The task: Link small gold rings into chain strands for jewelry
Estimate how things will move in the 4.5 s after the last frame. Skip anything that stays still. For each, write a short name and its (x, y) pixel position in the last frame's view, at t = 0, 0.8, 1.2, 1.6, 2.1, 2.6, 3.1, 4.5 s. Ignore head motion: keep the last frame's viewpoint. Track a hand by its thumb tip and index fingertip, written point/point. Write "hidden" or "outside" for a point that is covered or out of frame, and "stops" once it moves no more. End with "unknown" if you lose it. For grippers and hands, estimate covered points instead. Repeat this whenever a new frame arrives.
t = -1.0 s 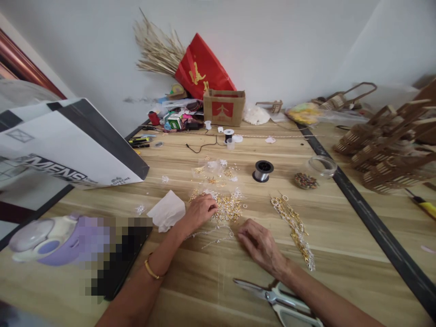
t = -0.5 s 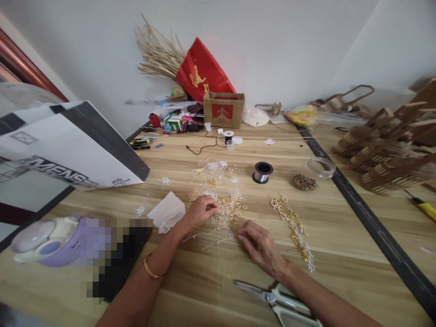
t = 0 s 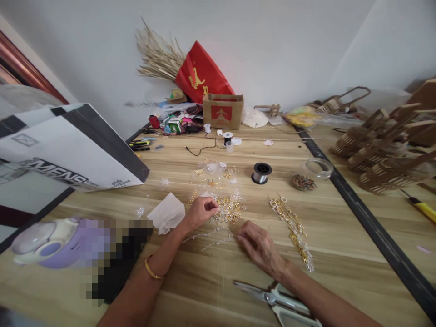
small gold ring: (218, 209) (219, 202) (224, 205) (238, 222) (235, 232) (234, 234) hidden hidden
left hand: (218, 210)/(218, 211) (218, 207)/(220, 203) (223, 208)/(226, 208) (237, 224)/(240, 224) (232, 236)/(237, 235) (230, 239)/(236, 235) (235, 251)/(243, 234) (205, 237)/(205, 241)
right hand: (241, 236)/(238, 241) (240, 237)/(239, 241) (242, 237)/(240, 242) (246, 236)/(242, 237) (240, 242)/(237, 246) (240, 239)/(240, 243) (238, 249)/(234, 252) (238, 249)/(236, 253)

